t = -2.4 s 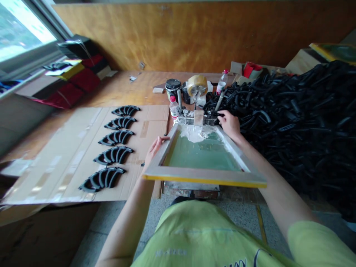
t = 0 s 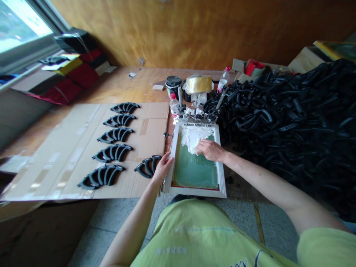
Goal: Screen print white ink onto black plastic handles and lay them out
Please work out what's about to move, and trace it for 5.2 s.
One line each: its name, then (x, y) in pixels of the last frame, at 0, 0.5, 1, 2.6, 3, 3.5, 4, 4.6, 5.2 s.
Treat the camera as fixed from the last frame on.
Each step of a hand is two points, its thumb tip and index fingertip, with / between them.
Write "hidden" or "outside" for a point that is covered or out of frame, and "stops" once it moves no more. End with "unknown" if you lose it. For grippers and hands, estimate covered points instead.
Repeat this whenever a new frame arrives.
screen printing frame with green mesh: (196, 159) (197, 160) (208, 124) (202, 153) (196, 159) (196, 159) (200, 157) (203, 127) (203, 127)
small wooden squeegee: (199, 148) (197, 135) (200, 112) (200, 112) (198, 128) (194, 144) (203, 113) stops
black plastic handle: hidden hidden hidden hidden hidden hidden hidden (179, 164) (134, 181)
left hand: (173, 158)/(172, 153) (173, 157)/(170, 151) (161, 122)/(169, 121) (161, 138)/(169, 137) (173, 158)/(171, 152) (172, 158)/(171, 153) (161, 140)/(170, 141) (175, 164)/(181, 167) (138, 179)/(139, 189)
right hand: (202, 148)/(199, 150) (197, 140)/(194, 135) (214, 139)/(213, 136) unknown

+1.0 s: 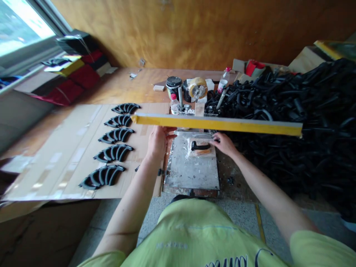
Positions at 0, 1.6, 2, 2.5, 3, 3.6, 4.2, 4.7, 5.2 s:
screen printing frame with green mesh: (209, 124) (202, 153) (197, 159) (197, 159) (201, 157) (204, 126) (204, 126) (208, 123) (200, 156)
small wooden squeegee: (199, 109) (199, 109) (198, 128) (195, 143) (204, 112) stops
black plastic handle: hidden hidden hidden hidden hidden (179, 163) (135, 181) (132, 182) (132, 182)
black plastic handle: hidden hidden hidden hidden hidden hidden (247, 157) (204, 146) hidden
left hand: (162, 122)/(170, 121) (161, 138)/(169, 137) (173, 158)/(171, 152) (173, 158)/(172, 153) (161, 140)/(171, 140) (176, 164)/(181, 167) (138, 179)/(140, 189) (154, 121)/(163, 122) (163, 139)/(171, 142)

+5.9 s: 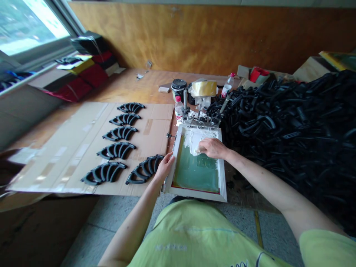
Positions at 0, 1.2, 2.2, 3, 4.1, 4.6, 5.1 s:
screen printing frame with green mesh: (198, 162) (209, 130) stops
small wooden squeegee: (200, 148) (204, 115) stops
black plastic handle: (151, 165) (151, 165) (147, 162) (151, 158) (156, 126) (161, 107) (159, 108)
black plastic handle: (145, 168) (145, 168) (140, 166) (142, 162) (149, 126) (156, 108) (154, 108)
black plastic handle: (140, 173) (140, 173) (132, 171) (134, 165) (143, 128) (151, 108) (150, 108)
black plastic handle: (134, 179) (134, 179) (125, 177) (125, 172) (138, 130) (147, 110) (146, 109)
black plastic handle: hidden (191, 153) (119, 182) (114, 181) (108, 175) hidden hidden
left hand: (175, 157)/(174, 154) (185, 159)/(190, 162) (127, 180)/(131, 187) (144, 169)/(141, 168) (137, 145)/(140, 141) unknown
right hand: (202, 151)/(201, 152) (197, 157)/(197, 156) (150, 164)/(152, 160) (153, 165)/(155, 161) (145, 135)/(147, 131) (150, 114)/(153, 111) (146, 141)/(146, 137)

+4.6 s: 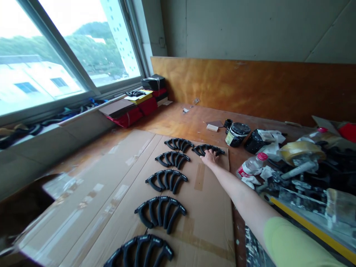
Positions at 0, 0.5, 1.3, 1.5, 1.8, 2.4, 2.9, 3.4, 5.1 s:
screen printing frame with green mesh: (317, 234) (317, 234) (317, 234) (317, 234) (317, 234) outside outside outside (354, 234)
small wooden squeegee: (339, 205) (339, 205) (339, 205) (339, 205) (339, 205) (339, 205) (345, 259) outside hidden
right hand: (202, 157)/(205, 154) (213, 214)/(212, 205) outside outside outside/(346, 266) outside (351, 265)/(335, 255) outside outside

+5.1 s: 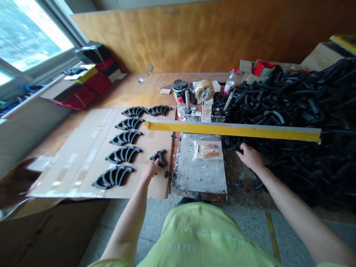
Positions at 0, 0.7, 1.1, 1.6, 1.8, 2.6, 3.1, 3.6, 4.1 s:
screen printing frame with green mesh: (225, 130) (209, 157) (203, 163) (204, 164) (204, 165) (202, 130) (202, 130) (202, 130) (209, 155)
small wooden squeegee: (206, 112) (206, 112) (204, 133) (202, 149) (202, 136) (209, 115) stops
black plastic handle: (240, 149) hidden hidden hidden hidden (188, 156) (151, 165) stops
black plastic handle: hidden hidden hidden hidden hidden (261, 174) (260, 173) (209, 149) hidden
right hand: (237, 153)/(238, 151) (233, 134)/(228, 130) (206, 138)/(204, 137) (207, 149)/(203, 151) (203, 141)/(199, 136) (199, 162)/(197, 160) (265, 177)/(271, 181) (210, 152)/(205, 150) (233, 137)/(228, 133)

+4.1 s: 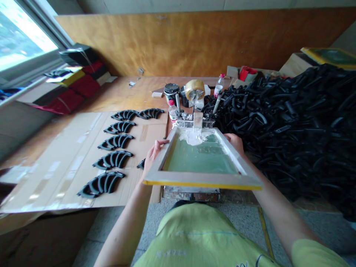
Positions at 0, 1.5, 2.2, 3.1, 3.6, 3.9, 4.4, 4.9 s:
screen printing frame with green mesh: (200, 156) (206, 140) (212, 130) (210, 126) (200, 159) (196, 164) stops
small wooden squeegee: (197, 119) (197, 119) (197, 119) (197, 119) (197, 119) (194, 129) (195, 145) (195, 123)
black plastic handle: hidden (196, 152) (136, 177) (136, 172) stops
black plastic handle: hidden hidden (248, 172) (195, 152) hidden hidden hidden hidden
left hand: (160, 142)/(168, 143) (155, 129)/(165, 130) (138, 174)/(148, 178) (156, 123)/(162, 132) (160, 147)/(167, 147) (172, 163)/(171, 159) (172, 162)/(171, 160) (160, 150)/(167, 150)

